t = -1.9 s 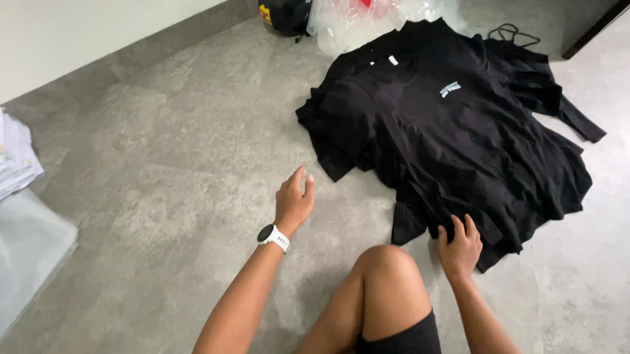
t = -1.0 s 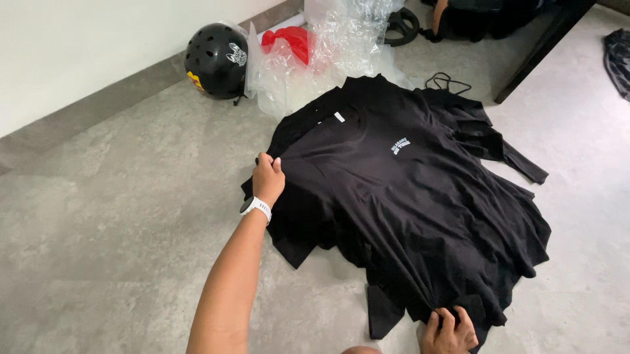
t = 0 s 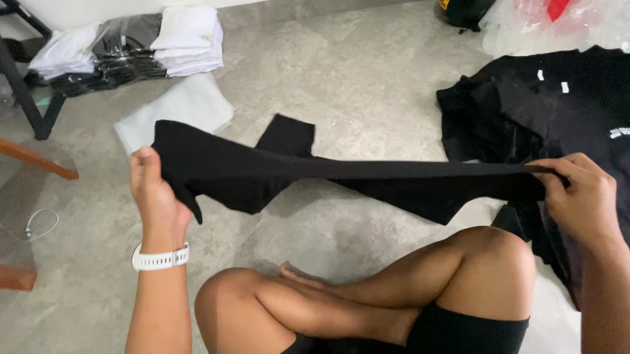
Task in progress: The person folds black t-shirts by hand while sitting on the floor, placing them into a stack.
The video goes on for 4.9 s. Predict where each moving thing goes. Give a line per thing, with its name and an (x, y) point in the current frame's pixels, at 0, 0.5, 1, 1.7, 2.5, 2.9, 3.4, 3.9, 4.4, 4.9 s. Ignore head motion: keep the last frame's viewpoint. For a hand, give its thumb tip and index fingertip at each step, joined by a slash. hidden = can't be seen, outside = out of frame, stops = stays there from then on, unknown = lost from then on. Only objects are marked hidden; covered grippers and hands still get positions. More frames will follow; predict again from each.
black t-shirt with "ON TIME" clock print: (340, 173) (348, 164) (340, 171) (338, 172) (339, 172) (336, 154) (340, 157) (341, 156) (351, 166) (352, 166)
left hand: (146, 149)/(156, 157) (200, 86)/(200, 86) (247, 195)/(232, 203) (249, 223)/(239, 225) (244, 215)/(241, 223) (221, 187)/(219, 183) (242, 214)/(237, 215) (240, 205)/(239, 204) (249, 218)/(246, 221) (267, 194)/(258, 187)
right hand: (547, 173)/(531, 164) (476, 73)/(478, 70) (420, 186)/(436, 184) (427, 201)/(433, 196) (456, 204)/(458, 185) (462, 188)/(459, 184) (448, 192)/(455, 192) (461, 194)/(463, 195) (478, 214)/(476, 219) (459, 190)/(473, 185)

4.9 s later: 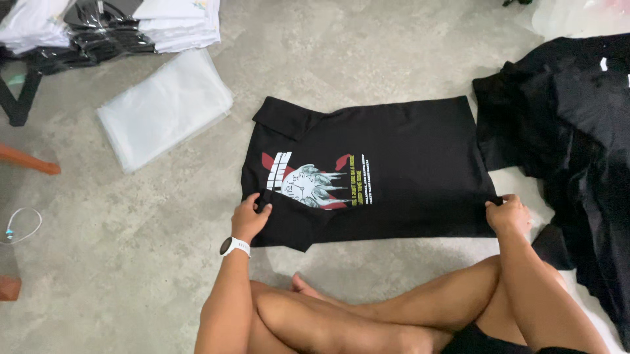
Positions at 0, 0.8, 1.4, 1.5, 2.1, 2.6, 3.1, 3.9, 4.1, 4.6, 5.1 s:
left hand: (269, 205)/(258, 195) (242, 239)/(240, 235) (269, 203)/(263, 205) (270, 199)/(260, 196) (270, 205)/(274, 197) (276, 204)/(281, 198) (276, 201)/(276, 193) (271, 201)/(262, 204) (269, 200)/(264, 199) (259, 199)/(248, 192) (246, 240)/(244, 234)
right hand: (488, 203)/(504, 198) (338, 225)/(340, 225) (318, 215)/(329, 206) (317, 214)/(329, 204) (322, 212)/(325, 197) (327, 205)/(330, 201) (331, 202)/(333, 202) (478, 198)/(480, 183) (480, 201)/(480, 194) (493, 195)/(509, 183) (491, 219)/(504, 230)

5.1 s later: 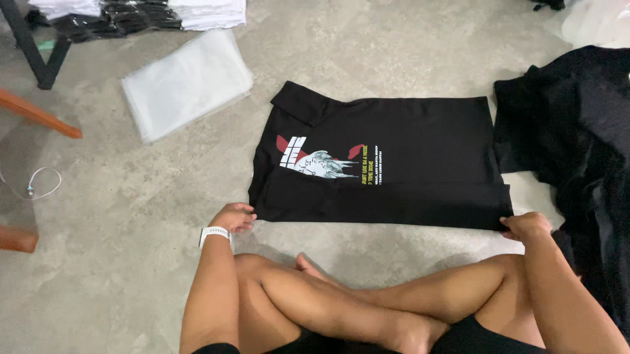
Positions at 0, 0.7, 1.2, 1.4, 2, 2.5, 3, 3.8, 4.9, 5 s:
black t-shirt with "ON TIME" clock print: (376, 161) (380, 169) (382, 169) (383, 169) (383, 167) (382, 166) (385, 170) (388, 178) (381, 188) (382, 189)
left hand: (256, 216)/(254, 211) (268, 192)/(263, 185) (280, 185)/(275, 186) (279, 182)/(273, 181) (267, 213)/(255, 218) (256, 228)/(257, 229) (326, 193)/(329, 183) (283, 121)/(278, 123) (274, 191)/(274, 190) (274, 199)/(273, 201)
right hand: (501, 220)/(513, 231) (506, 204)/(513, 193) (513, 198)/(511, 194) (513, 194)/(510, 191) (505, 219)/(515, 233) (513, 226)/(523, 225) (390, 197)/(391, 188) (458, 129)/(453, 116) (491, 174)/(488, 171) (492, 176)/(490, 176)

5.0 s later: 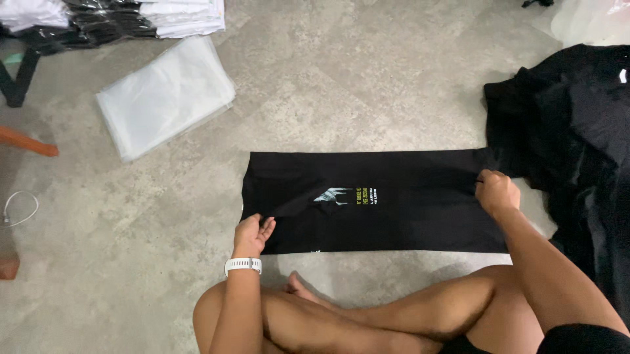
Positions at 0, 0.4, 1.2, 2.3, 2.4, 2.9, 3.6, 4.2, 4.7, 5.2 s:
black t-shirt with "ON TIME" clock print: (370, 202) (373, 203) (373, 202) (371, 199) (373, 201) (368, 201) (373, 202) (373, 202) (344, 208) (343, 208)
left hand: (260, 216)/(260, 217) (266, 235)/(260, 224) (269, 209)/(269, 205) (261, 180)/(256, 175) (264, 177)/(253, 175) (263, 179)/(254, 179) (260, 182)/(249, 178) (402, 249)/(395, 241) (400, 251)/(395, 248) (407, 248)/(396, 244)
right hand: (481, 185)/(480, 183) (476, 191)/(476, 186) (303, 223)/(304, 219) (320, 170)/(333, 164) (361, 171)/(367, 167) (486, 182)/(490, 189) (496, 185)/(516, 187) (485, 187)/(503, 192) (391, 202)/(414, 173) (407, 169)/(400, 155)

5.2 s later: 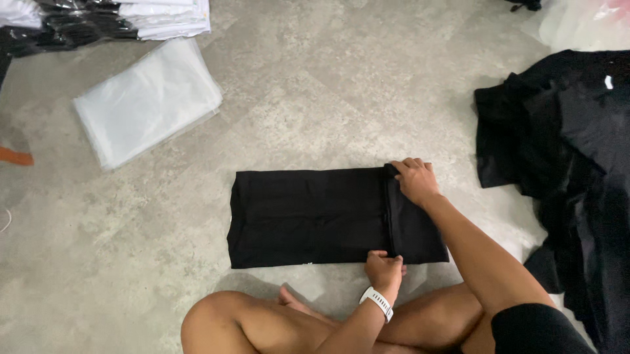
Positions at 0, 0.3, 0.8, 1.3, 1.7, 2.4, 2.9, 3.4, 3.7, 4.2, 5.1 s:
black t-shirt with "ON TIME" clock print: (335, 216) (337, 217) (330, 217) (328, 218) (328, 216) (335, 211) (295, 203) (273, 189) stops
left hand: (400, 257)/(389, 253) (396, 259)/(399, 259) (367, 262)/(366, 252) (367, 256)/(350, 236) (420, 250)/(419, 249) (350, 254)/(351, 243) (256, 229)/(255, 225) (212, 202)/(217, 201) (217, 206)/(217, 211) (248, 222)/(249, 224) (266, 214)/(255, 211)
right hand: (399, 176)/(391, 162) (396, 172)/(392, 169) (367, 174)/(362, 171) (402, 171)/(404, 160) (409, 173)/(415, 168) (388, 161)/(390, 165) (284, 150)/(284, 152) (264, 130)/(267, 128) (273, 139)/(272, 131) (283, 145)/(270, 140) (297, 155)/(292, 142)

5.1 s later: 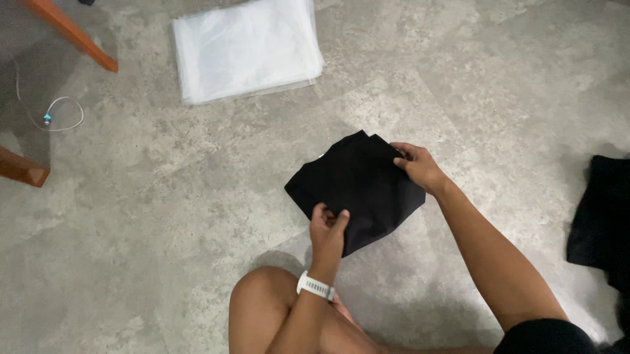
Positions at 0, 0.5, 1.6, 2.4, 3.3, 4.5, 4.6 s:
black t-shirt with "ON TIME" clock print: (358, 191) (396, 233) (396, 232) (398, 232) (438, 260) (382, 227) (382, 227)
left hand: (348, 212)/(334, 203) (415, 325)/(425, 323) (385, 269)/(384, 259) (405, 266)/(404, 249) (464, 337)/(467, 325) (318, 215)/(318, 215) (318, 214)/(317, 215)
right hand: (392, 160)/(389, 144) (524, 260)/(523, 248) (440, 203)/(444, 199) (469, 216)/(458, 203) (549, 251)/(540, 249) (395, 169)/(397, 168) (395, 168)/(398, 168)

